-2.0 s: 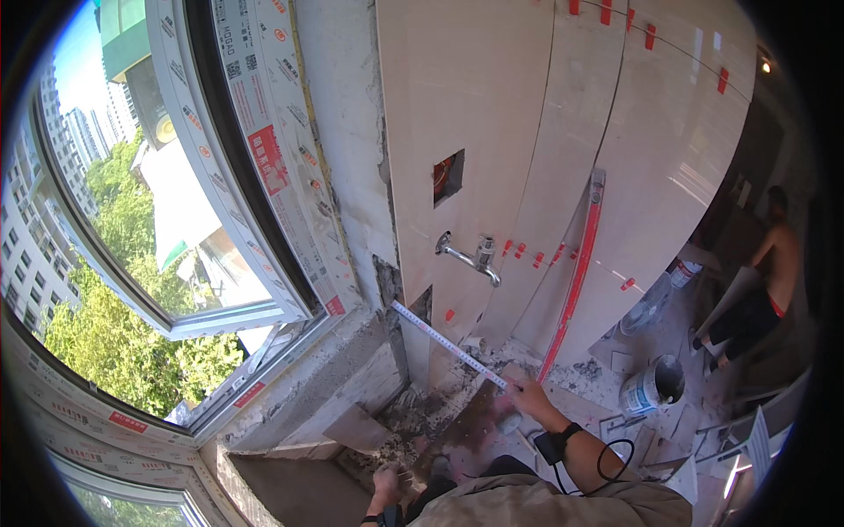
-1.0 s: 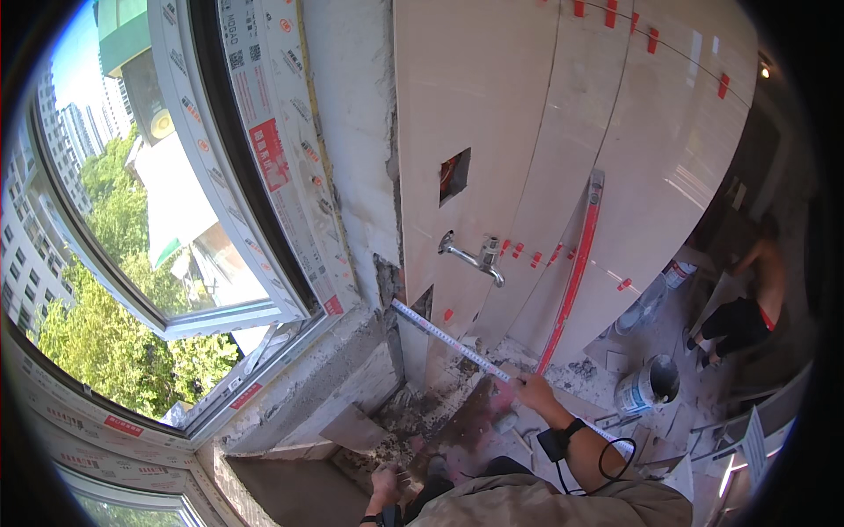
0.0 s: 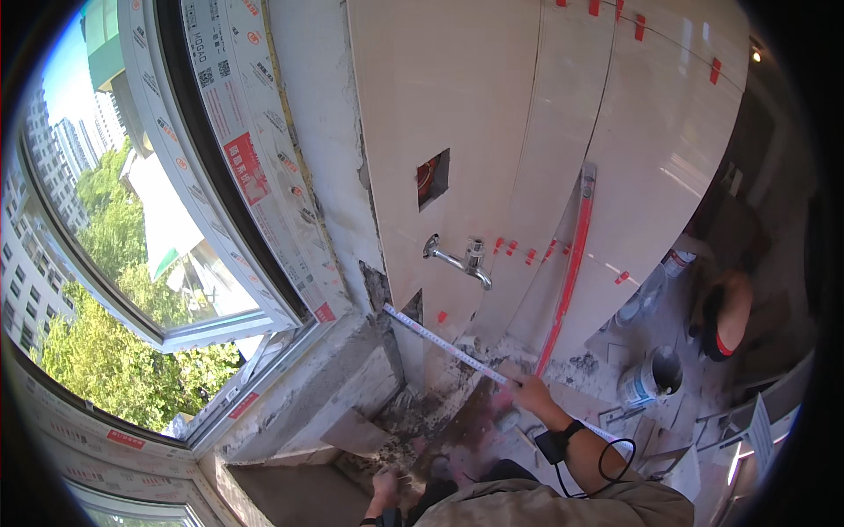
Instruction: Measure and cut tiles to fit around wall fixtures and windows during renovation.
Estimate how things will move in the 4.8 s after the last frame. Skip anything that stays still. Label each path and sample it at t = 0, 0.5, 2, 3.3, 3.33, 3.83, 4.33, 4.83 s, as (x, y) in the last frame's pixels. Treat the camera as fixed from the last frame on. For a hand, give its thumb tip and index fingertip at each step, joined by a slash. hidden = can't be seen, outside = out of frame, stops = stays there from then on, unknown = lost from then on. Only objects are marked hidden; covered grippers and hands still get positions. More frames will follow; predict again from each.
long metal ruler: (462, 356) (481, 395) (529, 431) stops
left hand: (397, 464)/(399, 463) (408, 452)/(411, 453) (376, 324)/(375, 312) stops
right hand: (509, 381)/(511, 380) (535, 425)/(539, 429) (554, 488)/(558, 489) (557, 477)/(558, 485) (557, 476)/(558, 484) (558, 478)/(562, 481) (563, 474)/(561, 483) (558, 482)/(560, 488)

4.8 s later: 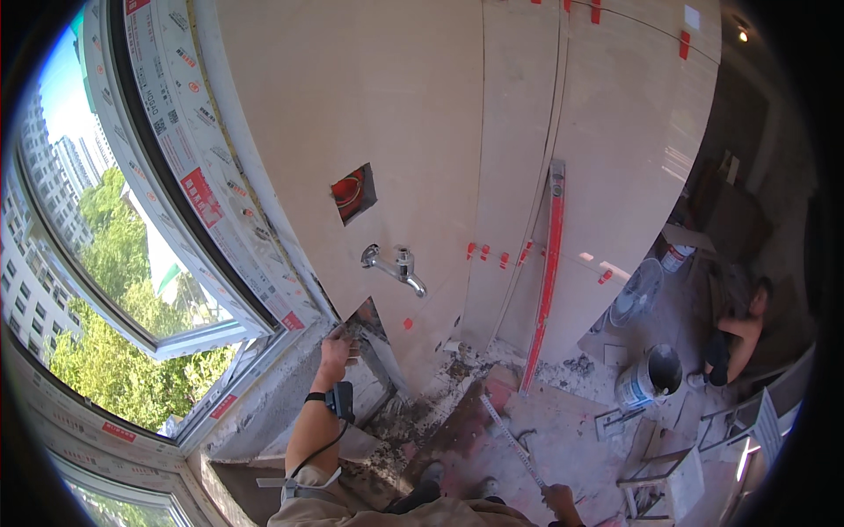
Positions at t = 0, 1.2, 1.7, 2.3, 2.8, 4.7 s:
long metal ruler: (513, 443) (499, 438) (494, 441) (490, 437) (489, 437) (501, 473)
left hand: (349, 333)/(351, 324) (331, 303)/(343, 294) (323, 293)/(338, 289) (311, 286)/(345, 296) (309, 286)/(343, 295) (315, 301)/(345, 306)
right hand: (542, 489)/(544, 495) (532, 481)/(532, 487) (525, 482)/(525, 489) (521, 479)/(523, 487) (521, 480)/(522, 487) (474, 417)/(459, 407)

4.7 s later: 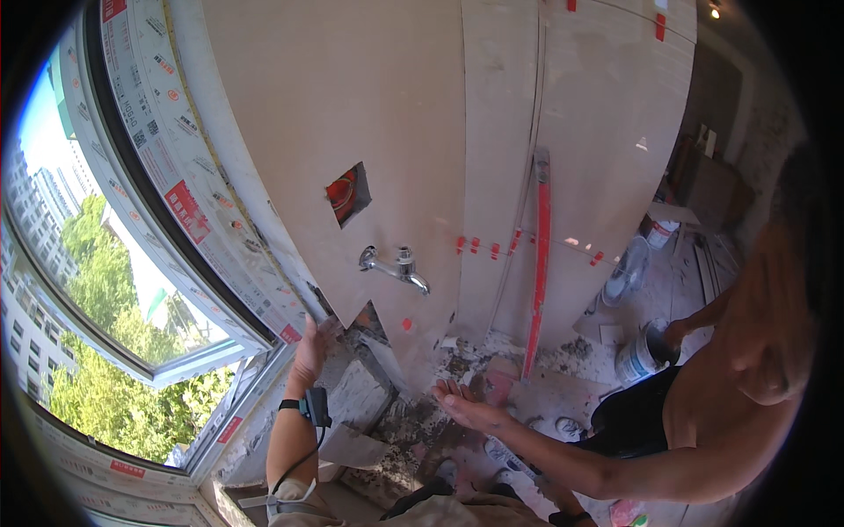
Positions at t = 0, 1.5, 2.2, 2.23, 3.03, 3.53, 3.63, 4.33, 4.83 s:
long metal ruler: (518, 462) hidden (490, 459) (488, 455) (485, 482) (467, 465) (455, 468) (468, 485) (466, 465)
left hand: (308, 311)/(338, 314) (301, 366)/(324, 365) (319, 398)/(341, 398) (321, 399)/(343, 398) (343, 409)/(361, 407) (328, 401)/(346, 399) (327, 403)/(343, 400) (342, 403)/(355, 402) (321, 340)/(314, 328)
right hand: (482, 410)/(466, 402) (384, 365)/(372, 355) (401, 374)/(389, 366) (410, 380)/(398, 372) (323, 340)/(310, 328) (344, 306)/(336, 293) (351, 304)/(335, 292) (340, 330)/(328, 322) (463, 404)/(453, 404)

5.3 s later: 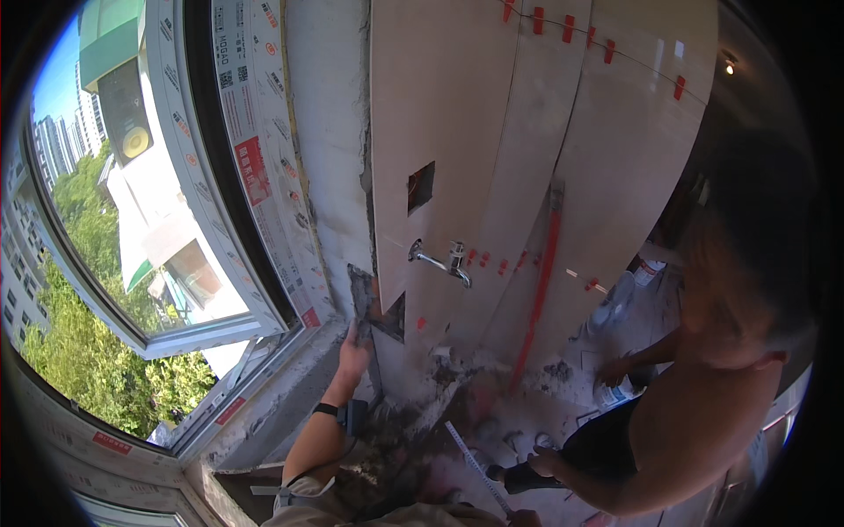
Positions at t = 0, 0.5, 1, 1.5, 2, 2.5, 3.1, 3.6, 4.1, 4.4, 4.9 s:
long metal ruler: (477, 468) (476, 461) (470, 462) (471, 465) (446, 471) (448, 467) (449, 461) (454, 458) (453, 461) hidden hidden
left hand: (368, 338)/(356, 315) (360, 342)/(346, 322) (351, 349)/(341, 331) (348, 364)/(337, 347) (355, 364)/(346, 348) (368, 374)/(363, 357) (362, 389)/(358, 377) (367, 392)/(366, 382) stops
right hand: (487, 466)/(476, 462) (481, 478)/(468, 474) (390, 333)/(360, 320) (321, 133)/(300, 163) outside (373, 251)/(336, 245) (391, 325)/(368, 319) (388, 306)/(373, 294) (384, 304)/(380, 303) unknown

